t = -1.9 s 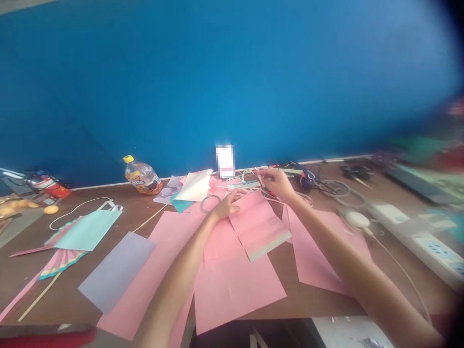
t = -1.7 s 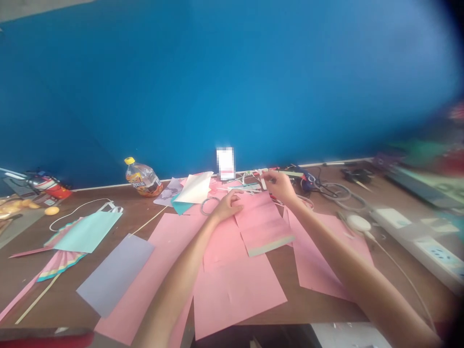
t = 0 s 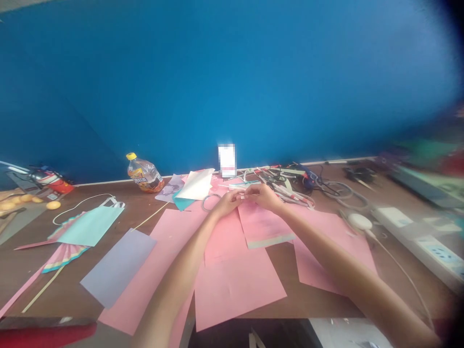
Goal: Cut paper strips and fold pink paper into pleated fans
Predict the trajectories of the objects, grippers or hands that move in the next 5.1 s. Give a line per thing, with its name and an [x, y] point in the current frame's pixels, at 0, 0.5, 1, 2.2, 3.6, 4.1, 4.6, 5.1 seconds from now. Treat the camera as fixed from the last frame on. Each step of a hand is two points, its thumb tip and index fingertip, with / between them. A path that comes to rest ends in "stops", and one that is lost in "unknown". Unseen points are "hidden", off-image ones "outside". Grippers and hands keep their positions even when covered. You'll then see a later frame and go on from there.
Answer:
right hand: [245, 196]/[246, 198] [245, 195]/[243, 196] [247, 194]/[244, 195] [246, 193]/[244, 195] [247, 193]/[247, 191] [254, 192]/[253, 193] [261, 193]/[256, 193] [261, 195]/[257, 195]

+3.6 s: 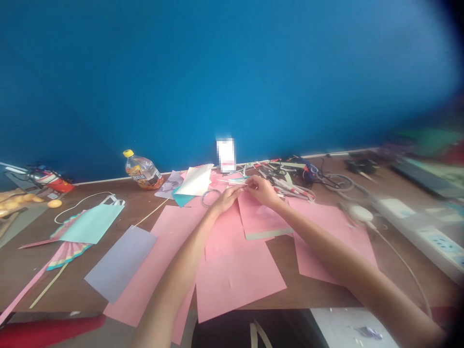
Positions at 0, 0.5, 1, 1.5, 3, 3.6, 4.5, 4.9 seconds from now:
right hand: [246, 188]/[247, 186] [254, 187]/[253, 187] [261, 188]/[256, 187] [261, 190]/[256, 190] [254, 187]/[252, 188] [257, 187]/[255, 190] [258, 187]/[256, 189] [255, 188]/[252, 192]

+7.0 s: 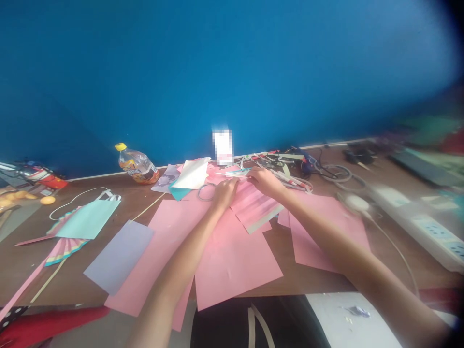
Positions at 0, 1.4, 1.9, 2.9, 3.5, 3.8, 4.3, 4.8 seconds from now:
pink creased paper with green border: [255, 205] [255, 210] [257, 210] [256, 212] [243, 217] [246, 220] [243, 224] [239, 224]
left hand: [238, 183]/[240, 181] [242, 185]/[244, 185] [242, 184]/[243, 185] [244, 182]/[245, 187] [241, 185]/[242, 190] [245, 186]/[247, 189] [243, 189]/[244, 192] [244, 191]/[242, 195]
right hand: [249, 178]/[247, 179] [251, 178]/[248, 181] [251, 178]/[248, 179] [249, 177]/[247, 180] [253, 181]/[252, 186] [251, 184]/[251, 190] [253, 187]/[251, 192] [250, 189]/[251, 193]

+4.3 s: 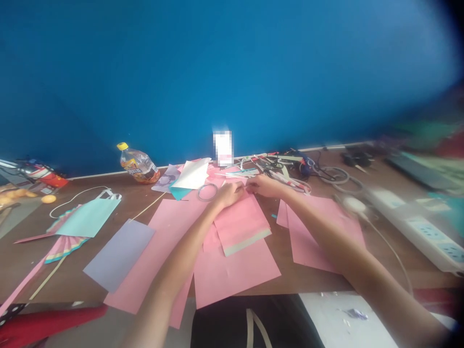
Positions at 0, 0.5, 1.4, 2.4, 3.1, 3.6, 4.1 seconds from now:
pink creased paper with green border: [241, 223] [237, 223] [239, 220] [236, 224] [254, 220] [254, 219] [247, 215]
left hand: [242, 189]/[243, 192] [243, 191]/[241, 195] [240, 181]/[233, 189] [242, 187]/[244, 184] [244, 192]/[246, 187] [242, 188]/[246, 186] [217, 195]/[210, 195]
right hand: [251, 187]/[250, 192] [249, 189]/[249, 193] [257, 175]/[257, 182] [246, 190]/[246, 192] [255, 185]/[257, 189] stops

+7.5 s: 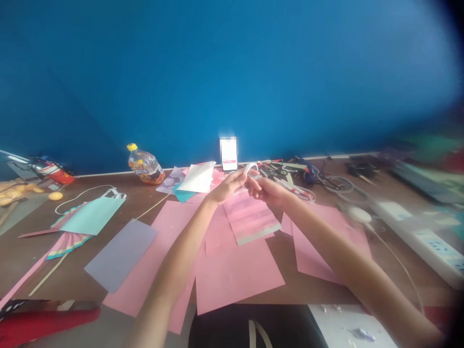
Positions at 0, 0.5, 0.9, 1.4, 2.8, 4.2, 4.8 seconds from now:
left hand: [249, 174]/[260, 175] [250, 175]/[261, 187] [250, 170]/[257, 186] [245, 166]/[257, 179] [239, 183]/[237, 182] [225, 195]/[226, 192] [242, 189]/[244, 186]
right hand: [251, 185]/[251, 188] [252, 187]/[252, 193] [251, 185]/[250, 190] [250, 185]/[252, 190] [260, 182]/[259, 187] stops

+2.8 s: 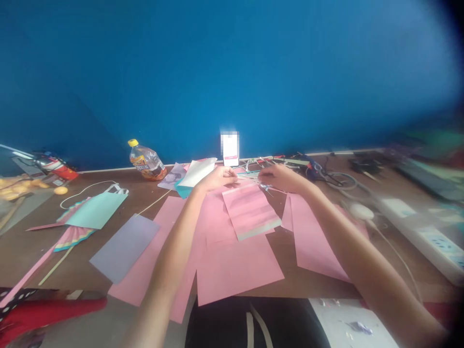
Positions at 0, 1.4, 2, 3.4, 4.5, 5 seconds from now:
left hand: [239, 180]/[238, 179] [226, 191]/[227, 188] [243, 186]/[245, 183] [250, 175]/[248, 183] [235, 170]/[239, 168] [235, 179]/[242, 172]
right hand: [261, 179]/[260, 184] [257, 178]/[257, 181] [257, 179]/[254, 186] [256, 176]/[250, 178] [265, 165]/[261, 156] [264, 166]/[262, 162]

